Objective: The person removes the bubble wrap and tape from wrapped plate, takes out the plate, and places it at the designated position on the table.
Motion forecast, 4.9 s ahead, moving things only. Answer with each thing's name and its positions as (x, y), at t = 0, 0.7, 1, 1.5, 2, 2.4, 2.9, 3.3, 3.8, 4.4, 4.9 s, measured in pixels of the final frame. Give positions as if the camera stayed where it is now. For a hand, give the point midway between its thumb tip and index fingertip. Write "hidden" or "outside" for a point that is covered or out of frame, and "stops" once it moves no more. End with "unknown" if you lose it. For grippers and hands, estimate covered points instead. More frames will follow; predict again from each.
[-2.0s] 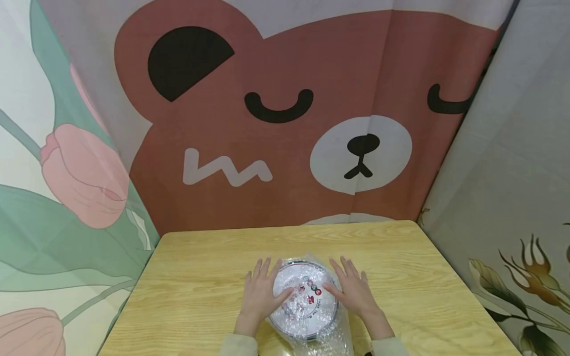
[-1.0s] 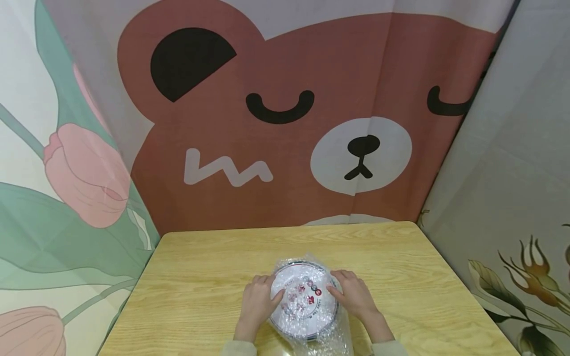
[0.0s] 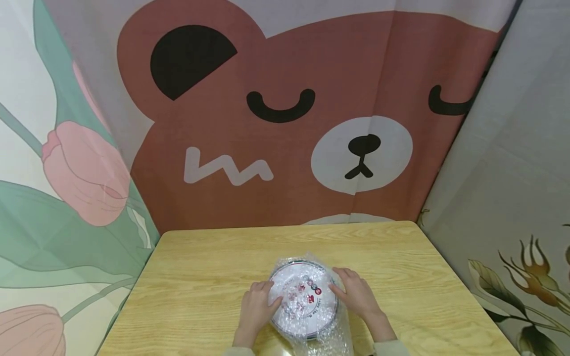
left hand: (279, 292) (279, 296) (279, 298) (277, 297) (278, 302) stops
right hand: (334, 278) (334, 280) (335, 279) (336, 280) (335, 281) (335, 283) (335, 283) (331, 284) (327, 286) stops

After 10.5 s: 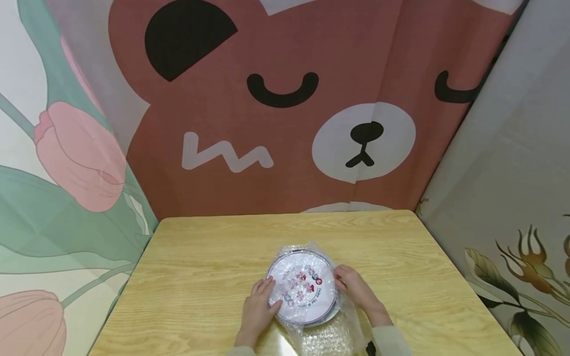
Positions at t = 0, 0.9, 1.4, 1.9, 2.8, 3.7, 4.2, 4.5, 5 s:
left hand: (280, 292) (279, 292) (279, 293) (280, 292) (280, 296) (281, 300) (278, 303) (278, 310) (259, 304)
right hand: (337, 282) (309, 287) (305, 288) (305, 291) (291, 288) (287, 288) (267, 286) (267, 286) (260, 286)

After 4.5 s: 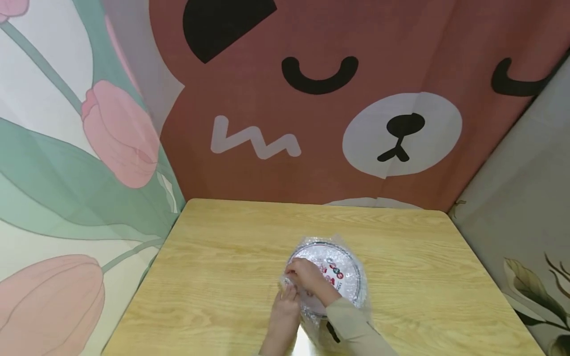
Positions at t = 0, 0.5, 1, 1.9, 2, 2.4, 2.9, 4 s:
left hand: (298, 300) (280, 292) (288, 297) (298, 289) stops
right hand: (288, 276) (281, 275) (282, 278) (292, 270) (293, 270) (293, 267) (287, 268) (298, 261)

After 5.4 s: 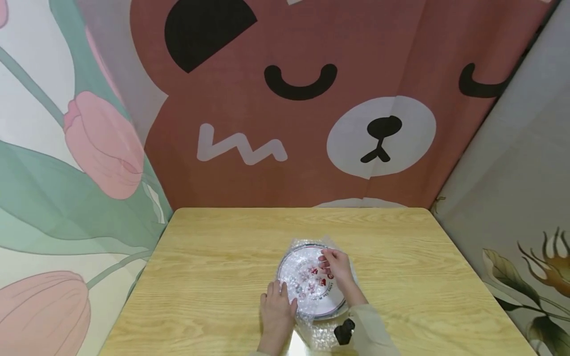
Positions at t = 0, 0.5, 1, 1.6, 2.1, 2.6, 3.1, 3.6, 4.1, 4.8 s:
clear tape strip: (320, 263) (324, 261) (329, 261) (333, 260) (336, 260) (339, 260) (344, 260) (345, 259) stops
right hand: (325, 253) (330, 253) (333, 252) (339, 250) (343, 251) (347, 251) (351, 251) (352, 252) (355, 252) (358, 252)

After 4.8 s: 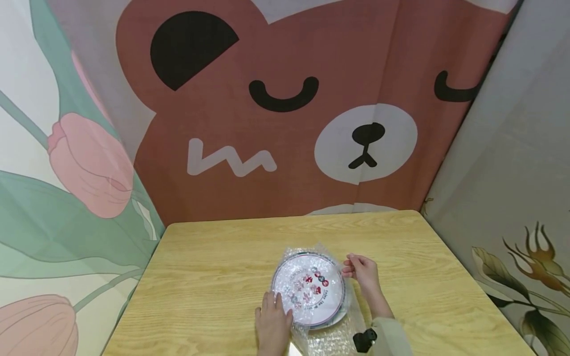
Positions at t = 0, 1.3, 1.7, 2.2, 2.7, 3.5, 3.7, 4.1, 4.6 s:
clear tape strip: (343, 265) (353, 263) (356, 263) (360, 265) hidden hidden hidden hidden hidden
right hand: (351, 257) (363, 254) (367, 254) (371, 255) (372, 264) (358, 259) (342, 255) (331, 267) (330, 274)

